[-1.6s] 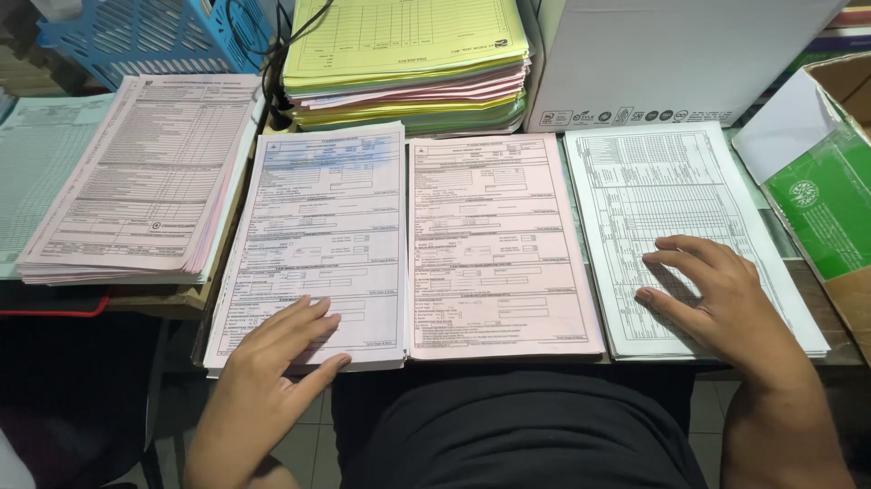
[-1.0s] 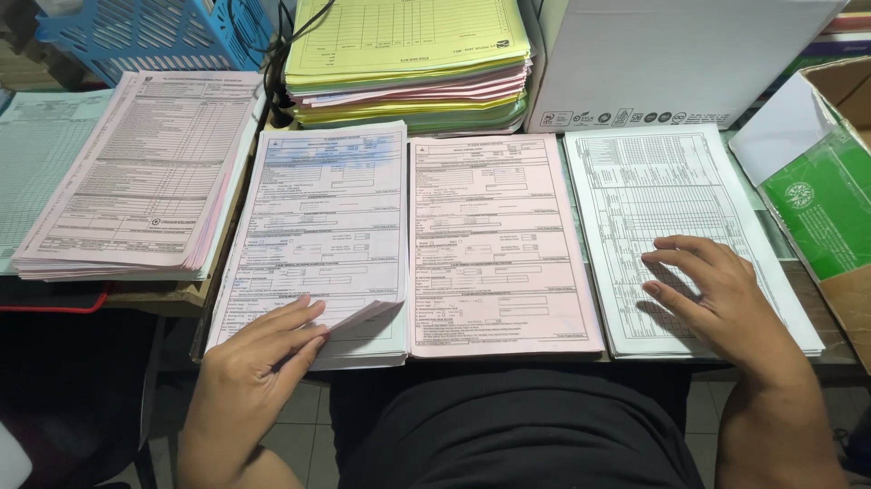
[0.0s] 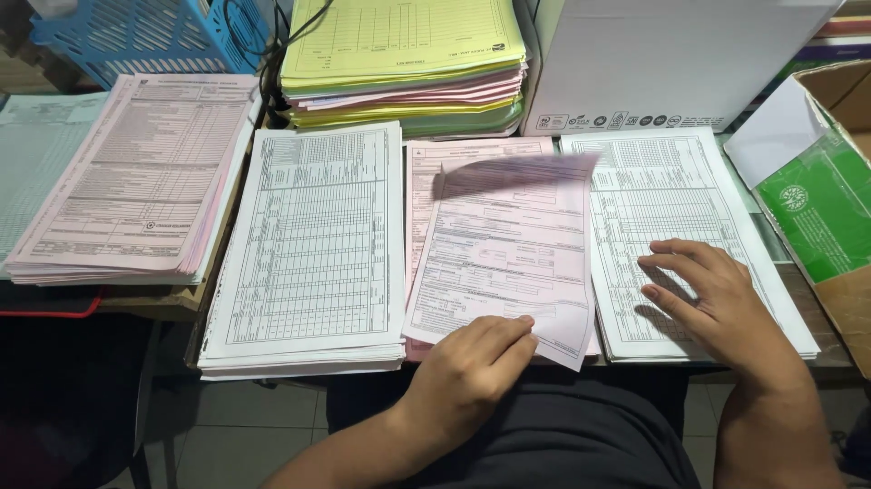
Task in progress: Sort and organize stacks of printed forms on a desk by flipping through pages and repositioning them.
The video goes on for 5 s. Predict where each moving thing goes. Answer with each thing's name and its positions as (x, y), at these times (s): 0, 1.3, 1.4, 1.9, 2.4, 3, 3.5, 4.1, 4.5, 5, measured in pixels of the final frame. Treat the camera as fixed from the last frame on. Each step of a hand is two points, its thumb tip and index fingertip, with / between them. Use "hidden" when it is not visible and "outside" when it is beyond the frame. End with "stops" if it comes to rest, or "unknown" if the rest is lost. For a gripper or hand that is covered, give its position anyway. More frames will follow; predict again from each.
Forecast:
pink form with blue streak across header: (506, 255) (500, 237) (503, 247) stops
white form with dense sideways table: (316, 240) (316, 240) (316, 240) (316, 240) (319, 238) (324, 244) (332, 239) (373, 265) (600, 246) (673, 240)
pink form with dense blue grid: hidden hidden hidden hidden hidden hidden hidden (273, 210) (273, 210) (306, 237)
left hand: (521, 342)/(529, 339) (534, 351)/(532, 347) (535, 362)/(535, 344) (342, 357)/(338, 312) (328, 358)/(339, 334) (325, 365)/(323, 341) (322, 347)/(333, 338) (421, 369)/(436, 351) (553, 400)/(560, 405) (396, 361)/(392, 329)
right hand: (650, 292)/(639, 268) (666, 282)/(663, 273) (691, 276)/(689, 279) (691, 276)/(694, 288) (674, 287)/(673, 290) (682, 284)/(681, 288) (666, 294)/(659, 292) (654, 306)/(651, 275) (631, 340)/(610, 318) (752, 289)/(759, 227)

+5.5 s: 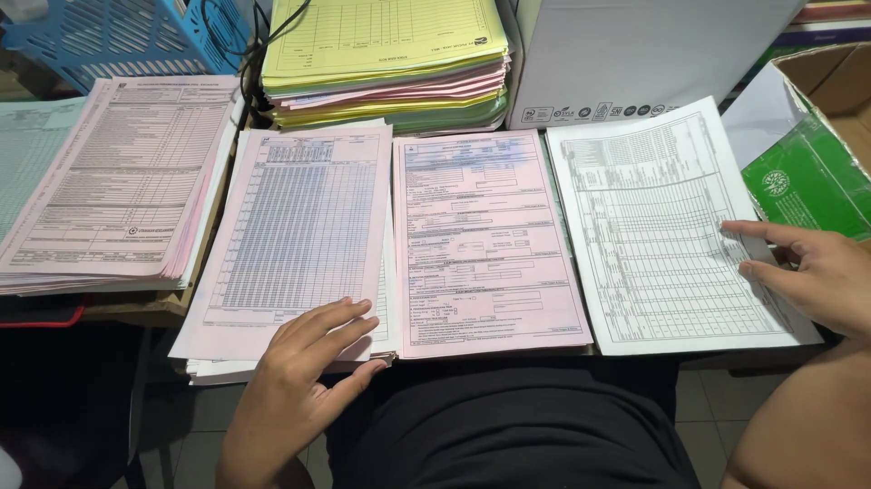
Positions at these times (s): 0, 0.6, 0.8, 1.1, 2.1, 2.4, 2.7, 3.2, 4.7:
pink form with dense blue grid: (293, 239) (296, 236) (294, 235) (290, 236) (323, 235) (434, 253) (491, 253) (483, 247) (479, 238)
left hand: (380, 367)/(375, 324) (378, 365)/(375, 324) (378, 365)/(375, 324) (354, 362)/(351, 321) (325, 341)/(324, 315) (476, 357)/(498, 342) (545, 354)/(563, 339) (526, 337)/(543, 331) (511, 325)/(522, 322)
right hand: (745, 264)/(727, 224) (717, 257)/(718, 222) (712, 254)/(721, 208) (713, 243)/(722, 200) (642, 284)/(629, 258) stops

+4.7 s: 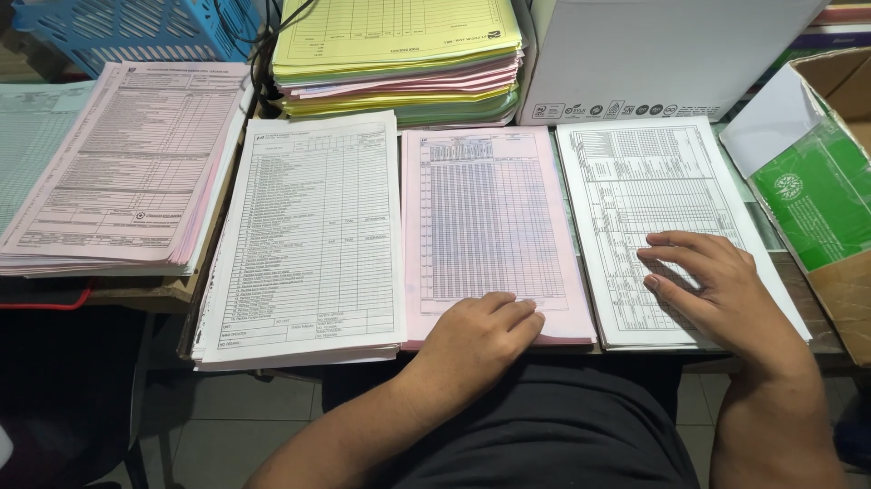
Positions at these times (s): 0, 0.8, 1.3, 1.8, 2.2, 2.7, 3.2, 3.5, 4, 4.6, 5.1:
white checklist form: (312, 231) (312, 231) (311, 229) (319, 231) (410, 228) (539, 252) (679, 229) (666, 231) (672, 233) (664, 228) (664, 228)
left hand: (518, 321)/(530, 318) (354, 353)/(363, 311) (333, 341)/(342, 320) (320, 341)/(329, 326) (456, 348)/(473, 337) (547, 375)/(554, 375) (462, 363)/(460, 345) (379, 340)/(375, 320) (319, 347)/(318, 310) (341, 370)/(335, 328) (339, 381)/(335, 328)
right hand: (651, 283)/(638, 262) (655, 287)/(642, 255) (656, 290)/(643, 256) (659, 293)/(642, 263) (648, 284)/(639, 250) (639, 317)/(591, 312) (767, 271)/(767, 262) (749, 269)/(756, 248) (769, 257)/(786, 231) (680, 255)/(693, 243) (670, 266)/(670, 254)

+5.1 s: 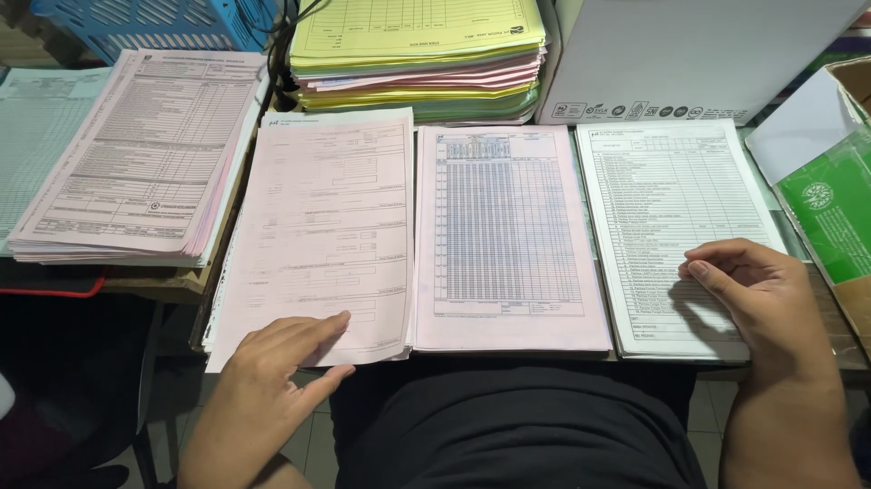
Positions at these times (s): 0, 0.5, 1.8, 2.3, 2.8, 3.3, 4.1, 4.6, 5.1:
pink form with faded print: (324, 238) (323, 222) (510, 228) stops
white ledger form with signature lines: hidden (332, 223) (332, 223) (332, 223) (332, 223) (332, 223) (337, 223) (343, 220) (350, 223)
left hand: (352, 372)/(349, 319) (318, 291)/(307, 278) (529, 326)/(544, 326) (529, 327)/(544, 323) (545, 379)/(557, 353) (359, 353)/(369, 312) (348, 346)/(349, 312) (303, 330)/(316, 307) (323, 309)/(318, 298)
right hand: (691, 270)/(691, 257) (695, 264)/(694, 257) (696, 262)/(690, 254) (694, 264)/(686, 254) (694, 264)/(685, 255) (683, 268)/(675, 255) (658, 305)/(644, 276) (654, 315)/(643, 260) (655, 325)/(639, 275)

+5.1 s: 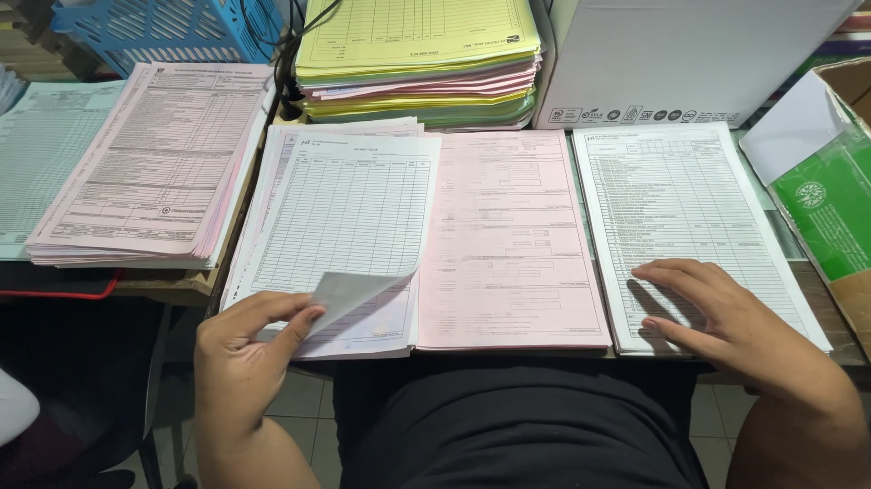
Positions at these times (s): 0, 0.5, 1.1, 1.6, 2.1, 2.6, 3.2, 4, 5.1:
white ledger form with signature lines: (346, 228) (518, 249) (688, 247) (687, 236) stops
pink form with blue blotches at both ends: (370, 326) (370, 326) (370, 326) (335, 234) (340, 230) (353, 216) (512, 233) stops
left hand: (319, 313)/(315, 303) (557, 388)/(567, 390) (362, 366)/(372, 318) (345, 338)/(366, 319) (348, 336)/(360, 300) (405, 309)/(409, 297) (529, 329)/(546, 317) (511, 329)/(515, 319) (344, 361)/(347, 326)
right hand: (648, 326)/(632, 277) (645, 402)/(589, 328) (797, 294)/(793, 277) (773, 283)/(775, 271) (770, 282)/(775, 272) (743, 292)/(764, 253) (616, 331)/(600, 316) (616, 324)/(602, 310) (683, 271)/(712, 294)

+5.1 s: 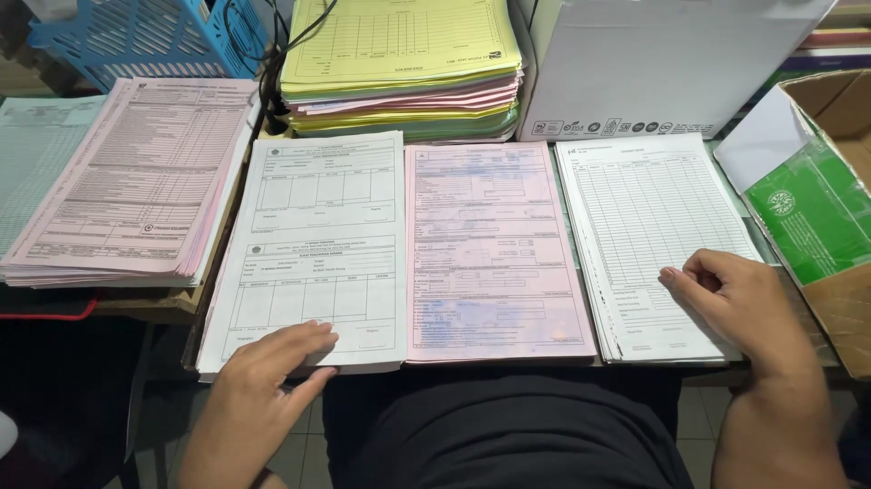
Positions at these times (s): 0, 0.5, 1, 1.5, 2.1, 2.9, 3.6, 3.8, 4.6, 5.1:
white form with two receipt tables: (316, 246) (320, 245) (319, 240) (326, 242) (320, 231) (520, 261) (667, 235) stops
pink form with dark gray smudges: hidden hidden hidden hidden (364, 310) (364, 310) (362, 246) (361, 245) (359, 233) (362, 229)
left hand: (334, 376)/(336, 340) (316, 355)/(318, 346) (309, 328)/(302, 317) (336, 339)/(318, 325) (323, 316)/(316, 302) (488, 380)/(489, 352) (408, 353)/(416, 318) (395, 352)/(412, 313) (390, 332)/(414, 301) (391, 326)/(409, 301)
right hand: (666, 277)/(694, 299) (673, 286)/(683, 296) (678, 290)/(676, 291) (676, 288)/(672, 291) (682, 274)/(688, 274) (632, 335)/(601, 322) (777, 293)/(782, 255) (788, 298)/(809, 245) (727, 293)/(743, 244) (688, 276)/(691, 245)

